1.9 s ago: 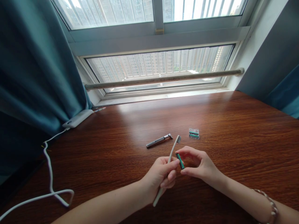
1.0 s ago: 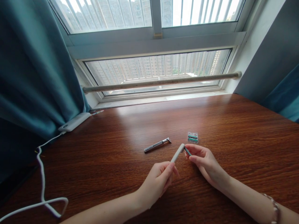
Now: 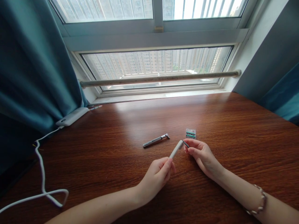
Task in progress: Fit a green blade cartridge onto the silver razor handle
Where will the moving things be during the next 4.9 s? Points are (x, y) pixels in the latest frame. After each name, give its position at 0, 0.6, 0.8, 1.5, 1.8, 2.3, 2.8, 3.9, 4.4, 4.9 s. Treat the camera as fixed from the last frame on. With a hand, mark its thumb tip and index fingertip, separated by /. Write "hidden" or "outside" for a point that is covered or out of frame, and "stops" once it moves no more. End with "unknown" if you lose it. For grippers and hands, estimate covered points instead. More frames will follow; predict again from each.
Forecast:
white toothbrush: (167, 164) (165, 162) (163, 168) (162, 169) (164, 158) (164, 158) (164, 158) (165, 159) stops
green blade cartridge: (186, 144) (185, 147) (181, 156) (177, 163) (182, 152) (185, 146) stops
left hand: (173, 160)/(175, 174) (171, 157)/(173, 171) (174, 159)/(174, 165) (176, 162)/(175, 168) (172, 155)/(176, 163) (172, 157)/(171, 167) (171, 157)/(169, 167) (173, 158)/(171, 170) stops
right hand: (187, 149)/(185, 141) (185, 152)/(183, 143) (180, 166)/(179, 150) (179, 175)/(173, 156) (183, 161)/(178, 146) (185, 153)/(182, 138) stops

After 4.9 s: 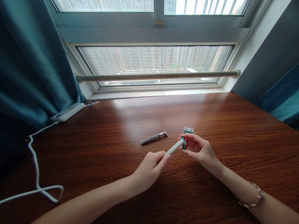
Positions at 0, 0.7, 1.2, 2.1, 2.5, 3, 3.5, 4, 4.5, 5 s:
right hand: (183, 151)/(182, 138) (184, 152)/(183, 137) (184, 152)/(181, 138) (183, 153)/(184, 138) (184, 149)/(185, 138) (183, 150)/(185, 137) (182, 153)/(185, 137) (184, 151)/(188, 137) (186, 149)/(191, 140) (185, 150)/(190, 138)

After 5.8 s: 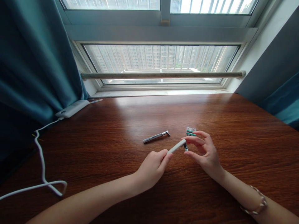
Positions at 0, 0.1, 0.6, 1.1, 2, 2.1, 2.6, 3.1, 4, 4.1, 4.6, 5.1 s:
left hand: (172, 155)/(167, 165) (171, 155)/(166, 165) (172, 157)/(166, 167) (172, 155)/(166, 165) (170, 152)/(169, 165) (171, 154)/(170, 168) (172, 155)/(169, 169) (173, 153)/(173, 172) (173, 155)/(171, 170) (173, 155)/(171, 171) (174, 154)/(172, 171) (171, 152)/(170, 168)

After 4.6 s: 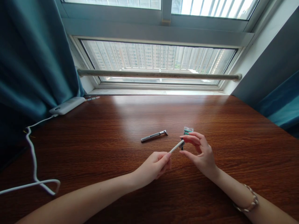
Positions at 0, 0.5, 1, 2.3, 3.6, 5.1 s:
white toothbrush: (165, 157) (163, 156) (158, 158) (162, 152) (158, 158) (159, 161)
green blade cartridge: (182, 146) (183, 143) (174, 154) (181, 144) (171, 151) (174, 154)
clear plastic cartridge case: (188, 131) (188, 131) (188, 131) (188, 131) (168, 151) (169, 156)
green blade cartridge: (187, 132) (187, 132) (187, 132) (187, 132) (167, 149) (169, 156)
green blade cartridge: (187, 134) (187, 134) (187, 134) hidden (165, 154) (163, 159)
left hand: (172, 153)/(169, 169) (169, 151)/(167, 166) (171, 152)/(172, 157) (168, 150)/(166, 158) (165, 141)/(173, 152) (164, 143)/(173, 164)
right hand: (182, 152)/(189, 135) (183, 151)/(193, 133) (176, 163)/(181, 139) (181, 149)/(189, 132) (170, 159)/(171, 145) (178, 164)/(175, 144)

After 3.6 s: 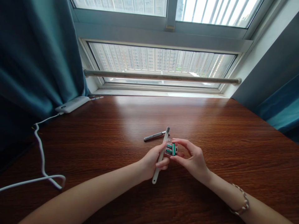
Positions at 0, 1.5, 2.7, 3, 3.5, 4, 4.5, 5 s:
green blade cartridge: (174, 149) (176, 152) (175, 146) (176, 146) (171, 141) (175, 145) stops
green blade cartridge: (170, 147) (172, 154) (173, 152) (174, 152) (182, 148) hidden hidden hidden
green blade cartridge: (169, 152) (167, 156) (174, 158) (174, 158) (170, 151) (173, 155) (172, 158) (176, 153)
left hand: (168, 140)/(176, 151) (167, 142)/(175, 161) (171, 145)/(178, 155) (172, 146)/(179, 155) (167, 141)/(176, 147) (170, 143)/(180, 150) (171, 145)/(181, 152) (171, 145)/(180, 152)
right hand: (173, 157)/(174, 143) (180, 161)/(178, 143) (180, 154)/(177, 153) (179, 155)/(174, 153) (183, 149)/(183, 150) (179, 155)/(175, 153) (177, 157)/(178, 159) (180, 152)/(181, 156)

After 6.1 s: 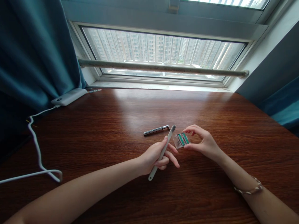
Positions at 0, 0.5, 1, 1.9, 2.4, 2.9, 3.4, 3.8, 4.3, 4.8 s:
white toothbrush: (162, 153) (163, 155) (177, 147) (193, 135) (187, 138) (188, 137) (199, 131) (192, 134) (191, 132) (191, 136)
green blade cartridge: (185, 138) (193, 127) stops
clear plastic cartridge case: (181, 140) (190, 127) stops
green blade cartridge: (184, 145) (184, 145) (184, 145) (181, 139) (179, 144) (180, 144) (173, 136) (171, 135) stops
green blade cartridge: (181, 140) (190, 127) stops
left hand: (168, 136)/(177, 153) (171, 141)/(175, 147) (171, 136)/(179, 138) (183, 146)/(179, 133) (180, 152)/(179, 136) (182, 155)/(183, 137) (176, 144)/(174, 133) (175, 140)/(173, 131) stops
right hand: (185, 146)/(184, 133) (192, 130)/(194, 121) (180, 155)/(176, 158) (187, 140)/(186, 144) (180, 146)/(181, 150) (181, 145)/(182, 149) (198, 134)/(194, 132) (191, 136)/(195, 140) (191, 136)/(196, 140) (190, 138)/(197, 143)

